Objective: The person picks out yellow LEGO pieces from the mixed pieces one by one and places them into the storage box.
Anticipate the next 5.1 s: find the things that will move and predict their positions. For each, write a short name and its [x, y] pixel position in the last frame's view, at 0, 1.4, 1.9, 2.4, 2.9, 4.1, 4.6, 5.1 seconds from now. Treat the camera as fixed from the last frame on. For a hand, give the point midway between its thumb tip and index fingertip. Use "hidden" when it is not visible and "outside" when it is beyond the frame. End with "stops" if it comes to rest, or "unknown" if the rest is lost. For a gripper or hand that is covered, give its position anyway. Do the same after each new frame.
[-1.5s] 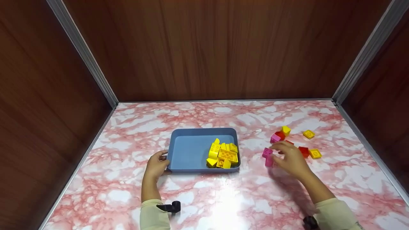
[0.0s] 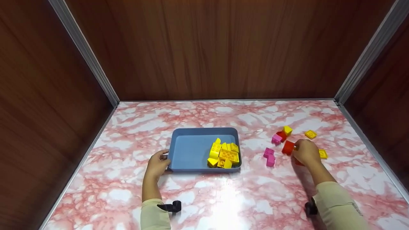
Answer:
small yellow LEGO piece: hidden [281, 151] [252, 155] [236, 162] stops
right hand: [297, 147] [282, 150] [254, 154] [238, 160] [237, 163] [268, 149] [287, 135] [289, 126]

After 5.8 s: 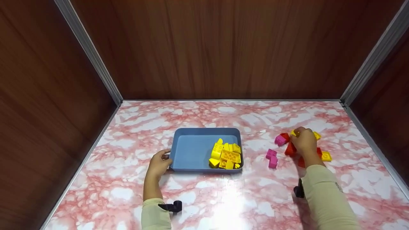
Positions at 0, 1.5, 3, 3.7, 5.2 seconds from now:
tall yellow LEGO brick: [294, 134] [289, 136] [235, 144] [228, 143] [228, 143]
right hand: [296, 131] [291, 134] [239, 143] [237, 139] [293, 144]

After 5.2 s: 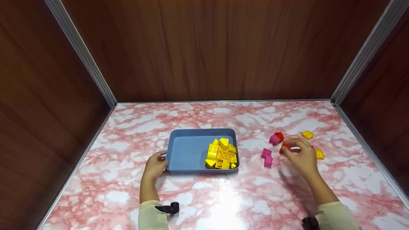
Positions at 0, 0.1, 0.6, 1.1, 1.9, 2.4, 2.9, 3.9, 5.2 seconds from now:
flat square yellow LEGO piece: [320, 154] [320, 154] [320, 154] [319, 153] [318, 153] [321, 151] [316, 150] [269, 153] [235, 142]
right hand: [287, 143] [291, 143] [308, 146] [320, 148] [318, 151] [320, 148] [314, 147] [268, 152] [236, 139]

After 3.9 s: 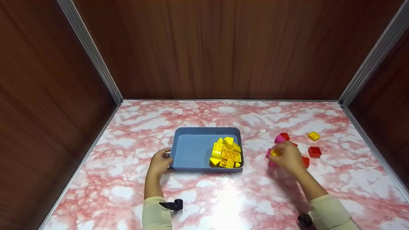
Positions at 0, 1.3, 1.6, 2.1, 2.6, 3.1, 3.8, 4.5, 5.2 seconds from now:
flat square yellow LEGO piece: [274, 153] [239, 141] [239, 141] [232, 137] stops
right hand: [273, 152] [241, 138] [242, 137] [239, 138] [245, 138] [263, 139] [301, 139] [311, 136] [324, 145]

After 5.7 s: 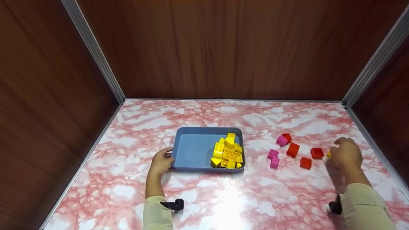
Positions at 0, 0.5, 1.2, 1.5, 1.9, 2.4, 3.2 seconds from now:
flat square yellow LEGO piece: hidden [331, 153] [332, 152] [322, 151] [301, 154] [265, 156] [231, 159]

